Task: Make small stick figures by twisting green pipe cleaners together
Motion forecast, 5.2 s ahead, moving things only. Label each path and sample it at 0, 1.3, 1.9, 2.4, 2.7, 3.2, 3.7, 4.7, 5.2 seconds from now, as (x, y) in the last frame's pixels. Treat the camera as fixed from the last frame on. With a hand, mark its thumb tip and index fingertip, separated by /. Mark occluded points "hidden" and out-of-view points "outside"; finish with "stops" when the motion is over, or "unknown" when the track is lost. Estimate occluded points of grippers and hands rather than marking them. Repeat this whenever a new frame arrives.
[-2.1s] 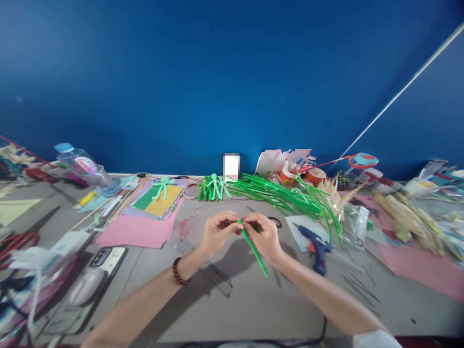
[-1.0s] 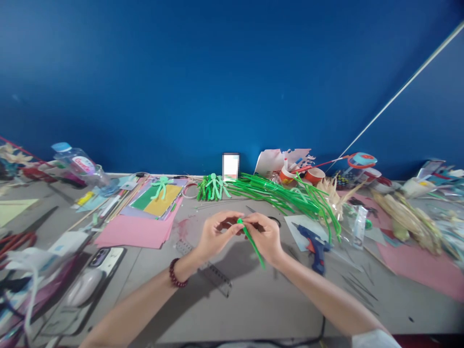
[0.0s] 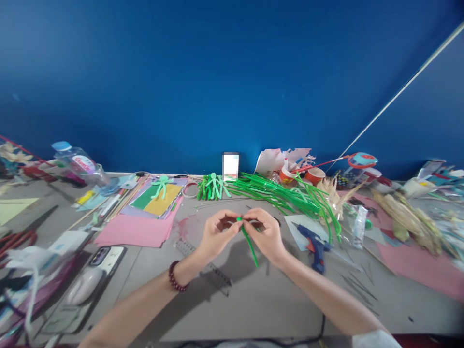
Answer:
green pipe cleaner figure: (248, 240) (241, 236) (239, 233) (239, 216) (242, 218) (245, 232) (240, 222) (240, 217) (237, 220)
left hand: (242, 223)/(239, 219) (234, 212)/(237, 213) (238, 213)/(242, 217) (232, 211)/(230, 203) (235, 215)/(233, 209) (232, 217)/(233, 216) (233, 220)/(235, 217) (236, 216)/(237, 208) (237, 216)/(235, 213)
right hand: (244, 222)/(241, 221) (238, 223)/(230, 223) (234, 228)/(232, 233) (240, 223)/(235, 222) (244, 220)/(239, 211) (241, 221)/(241, 220) (240, 221)/(241, 221) (240, 219)/(237, 221) (238, 226)/(238, 227)

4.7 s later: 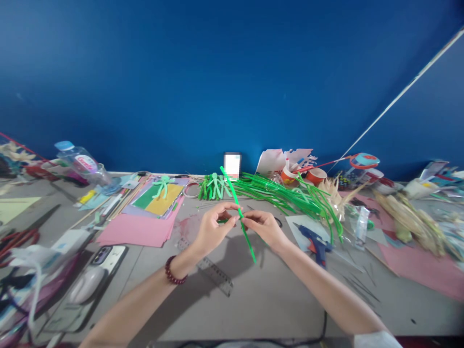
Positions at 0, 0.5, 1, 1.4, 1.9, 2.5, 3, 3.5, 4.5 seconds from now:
green pipe cleaner figure: (241, 217) (238, 220) (239, 220) (242, 222) (243, 220) (242, 222) (239, 227) (235, 223) (238, 240)
left hand: (238, 217)/(238, 208) (239, 216)/(236, 213) (237, 214)/(235, 210) (237, 217)/(237, 211) (237, 218)/(240, 217) (242, 224)/(247, 211) (244, 229)/(247, 222) (242, 221)/(245, 215) (242, 219)/(255, 226)

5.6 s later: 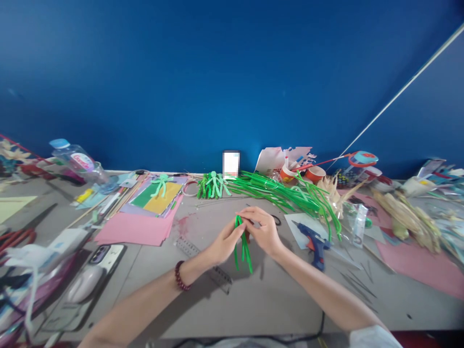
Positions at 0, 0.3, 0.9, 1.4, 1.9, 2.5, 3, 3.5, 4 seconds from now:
green pipe cleaner figure: (243, 241) (242, 239) (239, 236) (239, 236) (238, 226) (238, 230) (241, 235) (233, 232) (234, 233)
left hand: (246, 223)/(249, 231) (244, 221)/(246, 231) (243, 224)/(244, 240) (245, 226)/(246, 242) (246, 224)/(244, 219) (244, 223)/(243, 223) (245, 224)/(240, 223) (240, 214)/(243, 219) (244, 217)/(245, 227)

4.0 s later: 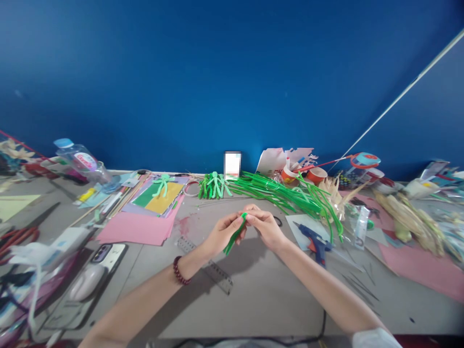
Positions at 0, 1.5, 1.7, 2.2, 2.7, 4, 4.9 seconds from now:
green pipe cleaner figure: (235, 234) (232, 228) (231, 229) (229, 234) (238, 216) (237, 204) (239, 202)
left hand: (245, 217)/(246, 228) (245, 216)/(246, 222) (244, 216)/(244, 223) (242, 215)/(242, 230) (242, 224)/(240, 211) (232, 209)/(232, 202) (223, 204)/(226, 199)
right hand: (247, 217)/(241, 214) (246, 215)/(241, 205) (246, 215)/(240, 206) (245, 217)/(236, 213) (253, 205)/(249, 204) (256, 200)/(254, 201) (258, 198)/(257, 199)

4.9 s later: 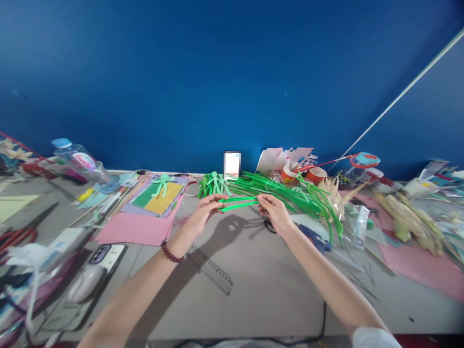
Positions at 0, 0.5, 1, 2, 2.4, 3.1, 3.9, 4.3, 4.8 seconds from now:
green pipe cleaner figure: (239, 202) (239, 202) (226, 213) (227, 199) (230, 199) (228, 200) (228, 201) (228, 203) (221, 204)
left hand: (223, 204)/(226, 199) (218, 198)/(222, 195) (239, 219)/(239, 209) (235, 211)/(231, 209) (235, 209)/(233, 210) (236, 211)/(238, 205) (233, 208)/(232, 209) (232, 206)/(230, 207) (236, 213)/(236, 211)
right hand: (258, 198)/(256, 199) (258, 198)/(257, 198) (247, 209)/(243, 208) (241, 216)/(237, 210) (242, 218)/(237, 209) (243, 220)/(236, 210) (237, 223)/(233, 211) (240, 221)/(234, 211) (241, 220)/(238, 210)

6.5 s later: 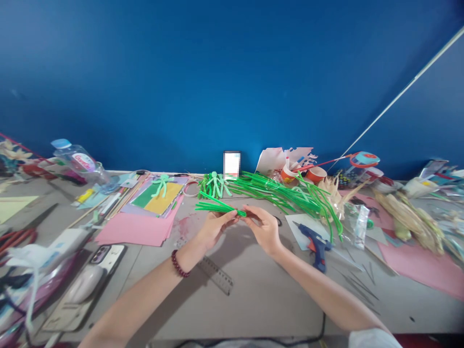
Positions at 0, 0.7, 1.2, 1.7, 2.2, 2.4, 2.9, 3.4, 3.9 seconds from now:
green pipe cleaner figure: (221, 208) (220, 212) (220, 211) (223, 205) (216, 212) (213, 216) (213, 217) (226, 218) (214, 217)
left hand: (238, 213)/(237, 212) (238, 215)/(238, 211) (237, 214)/(237, 212) (231, 207)/(216, 187) (238, 220)/(244, 211) (236, 219)/(243, 214) (236, 219)/(241, 219) (237, 216)/(240, 214) (235, 218)/(240, 219)
right hand: (245, 218)/(241, 209) (244, 215)/(242, 214) (244, 215)/(242, 211) (248, 210)/(247, 210) (242, 215)/(241, 216) (239, 218)/(237, 219) (238, 220)/(237, 221) (244, 213)/(241, 217) (240, 218)/(239, 220)

